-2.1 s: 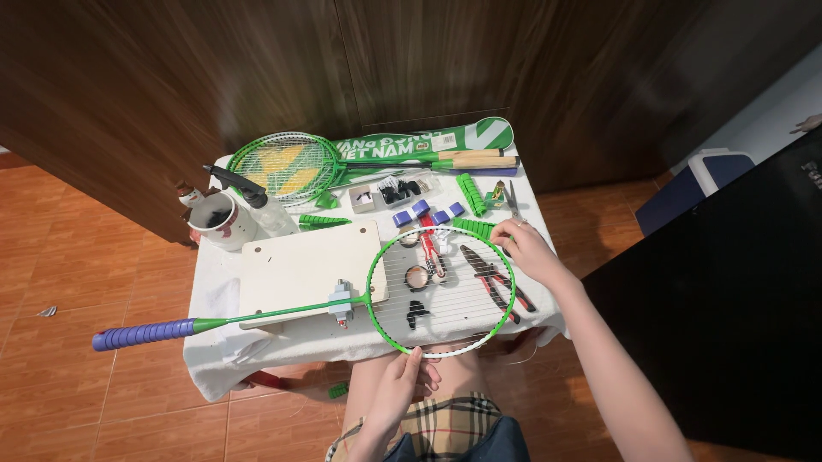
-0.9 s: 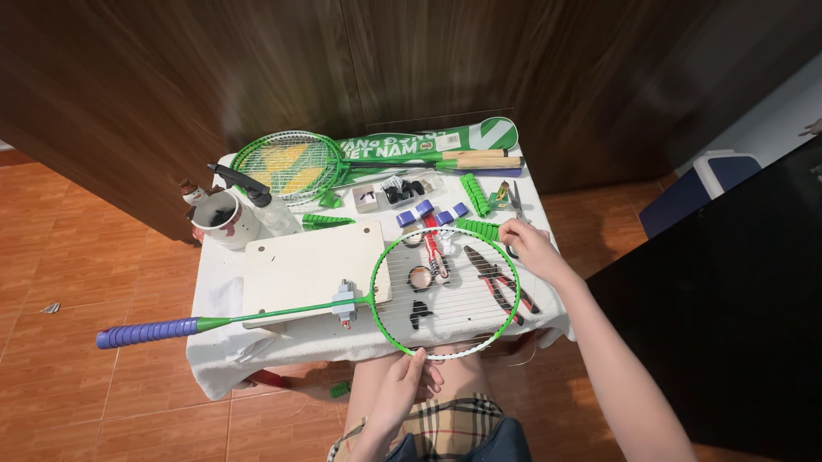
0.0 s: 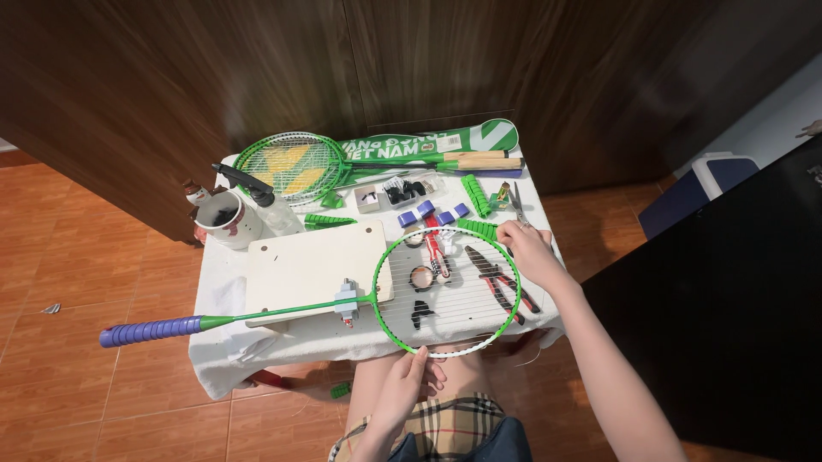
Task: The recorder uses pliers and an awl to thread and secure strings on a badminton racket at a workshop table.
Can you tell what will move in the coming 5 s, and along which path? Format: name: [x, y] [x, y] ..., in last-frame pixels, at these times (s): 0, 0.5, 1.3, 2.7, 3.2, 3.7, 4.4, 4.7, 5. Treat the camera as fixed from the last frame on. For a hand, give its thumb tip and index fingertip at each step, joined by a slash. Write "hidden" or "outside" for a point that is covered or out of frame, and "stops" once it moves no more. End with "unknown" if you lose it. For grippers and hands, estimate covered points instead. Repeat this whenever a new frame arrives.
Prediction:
right hand: [511, 239]/[506, 243] [502, 242]/[503, 243] [502, 241]/[503, 241] [503, 241]/[502, 241] [505, 244]/[502, 243] [506, 247]/[491, 246] stops

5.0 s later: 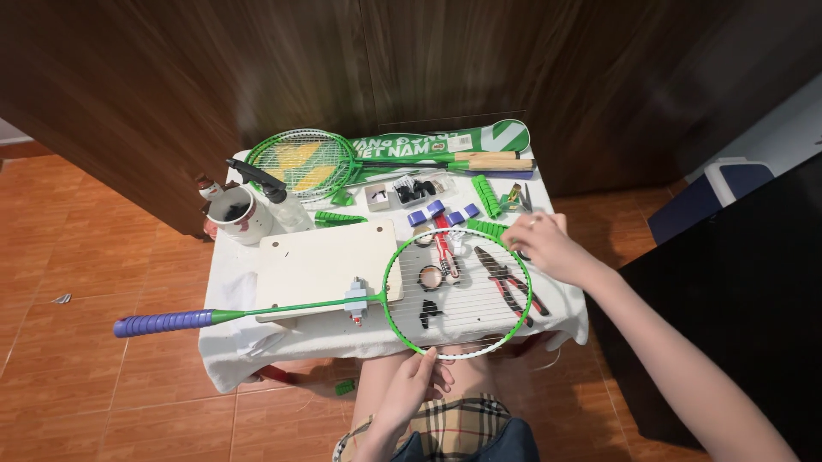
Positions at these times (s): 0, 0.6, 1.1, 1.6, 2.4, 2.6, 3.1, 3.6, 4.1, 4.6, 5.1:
thin white racket string: [505, 243] [495, 257] [511, 244] [497, 255] [496, 257] [493, 256] [491, 256] [492, 258] [493, 262] [500, 258] [504, 265]
left hand: [429, 350]/[444, 371] [430, 351]/[446, 370] [451, 332]/[472, 332] [454, 268]/[490, 258] [449, 267]/[484, 255] [447, 268]/[482, 255] [447, 270]/[483, 260] [444, 272]/[485, 263] [443, 267]/[489, 264] [445, 266]/[495, 263] [444, 265]/[497, 264]
right hand: [514, 246]/[504, 249] [507, 258]/[499, 265] [517, 234]/[516, 237] [504, 258]/[499, 252] [498, 260]/[502, 254] [492, 261]/[496, 241] [494, 263]/[479, 235] [496, 265]/[480, 238] [495, 268]/[490, 260] [503, 258]/[500, 255] [507, 272]/[506, 268]

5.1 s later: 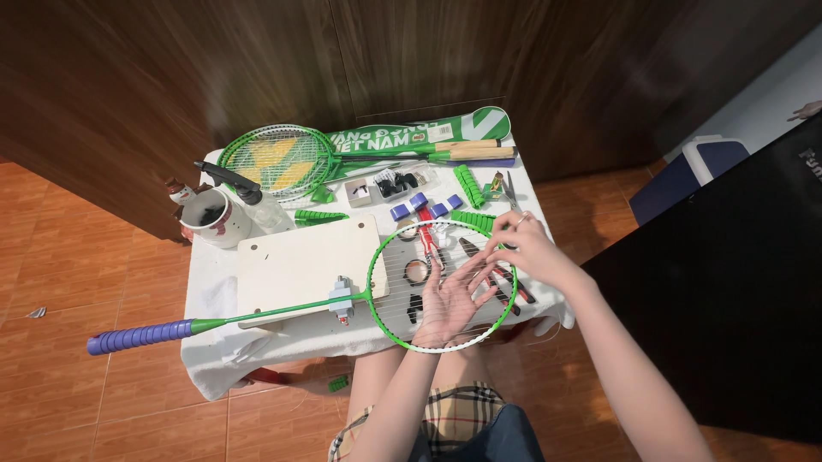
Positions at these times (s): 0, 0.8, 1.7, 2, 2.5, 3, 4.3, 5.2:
thin white racket string: [489, 254] [482, 254] [482, 259] [480, 264] [477, 265] [479, 268] [484, 278] [484, 284]
left hand: [429, 257]/[482, 254] [428, 263]/[479, 259] [424, 274]/[474, 264] [430, 271]/[480, 265] [425, 275]/[476, 270] [419, 280]/[472, 271] [423, 287]/[478, 283] [428, 287]/[481, 286]
right hand: [492, 261]/[491, 257] [486, 260]/[487, 256] [484, 264]/[488, 258] [485, 268]/[484, 266] [481, 274]/[485, 268] [481, 275]/[489, 269] [487, 282]/[492, 277] [482, 292]/[493, 284]

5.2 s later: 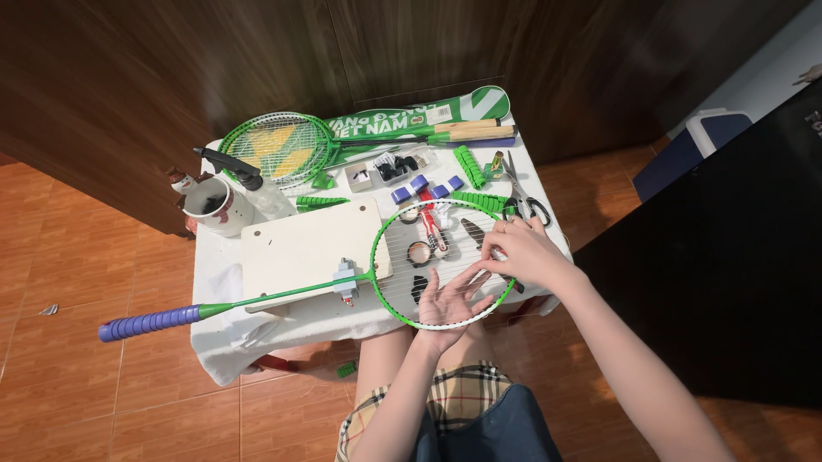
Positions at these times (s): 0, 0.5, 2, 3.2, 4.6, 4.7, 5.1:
left hand: [428, 267]/[480, 265] [428, 268]/[482, 269] [441, 271]/[495, 277] [496, 299]/[503, 278] [489, 300]/[504, 288] [489, 300]/[503, 291] [489, 301]/[508, 306]
right hand: [481, 269]/[491, 261] [491, 267]/[490, 266] [511, 284]/[495, 277] [505, 282]/[511, 277] [500, 278]/[506, 282] stops

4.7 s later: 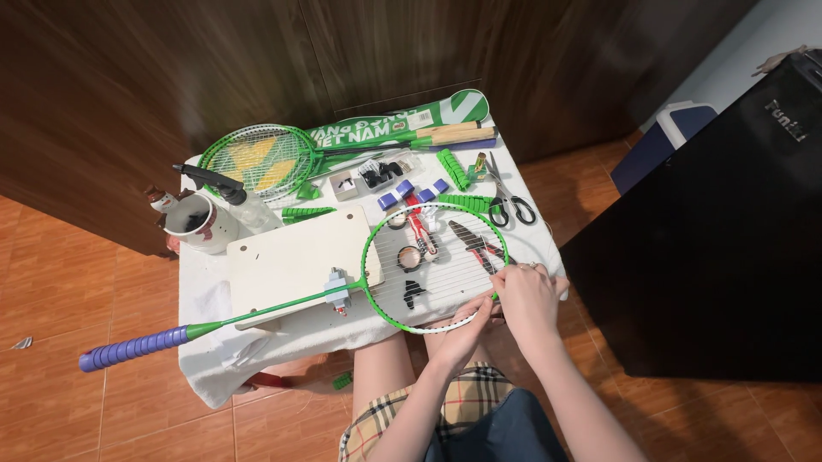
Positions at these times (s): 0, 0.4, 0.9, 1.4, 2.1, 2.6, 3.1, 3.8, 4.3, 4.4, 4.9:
thin white racket string: [489, 262] [487, 263] [515, 297] [527, 296] [505, 290] [521, 315] [496, 268] stops
left hand: [488, 300]/[500, 290] [488, 301]/[507, 305] [491, 301]/[512, 294] [503, 296]/[514, 296] [491, 305]/[512, 319] [487, 305]/[508, 316] [491, 306]/[519, 319] [494, 303]/[514, 313] stops
right hand: [496, 277]/[503, 282] [496, 280]/[505, 283] [524, 312]/[534, 310] [539, 307]/[543, 303] [509, 289]/[514, 292] [543, 336]/[543, 335] [502, 266]/[500, 267] [501, 272]/[498, 271] [501, 275]/[500, 274] stops

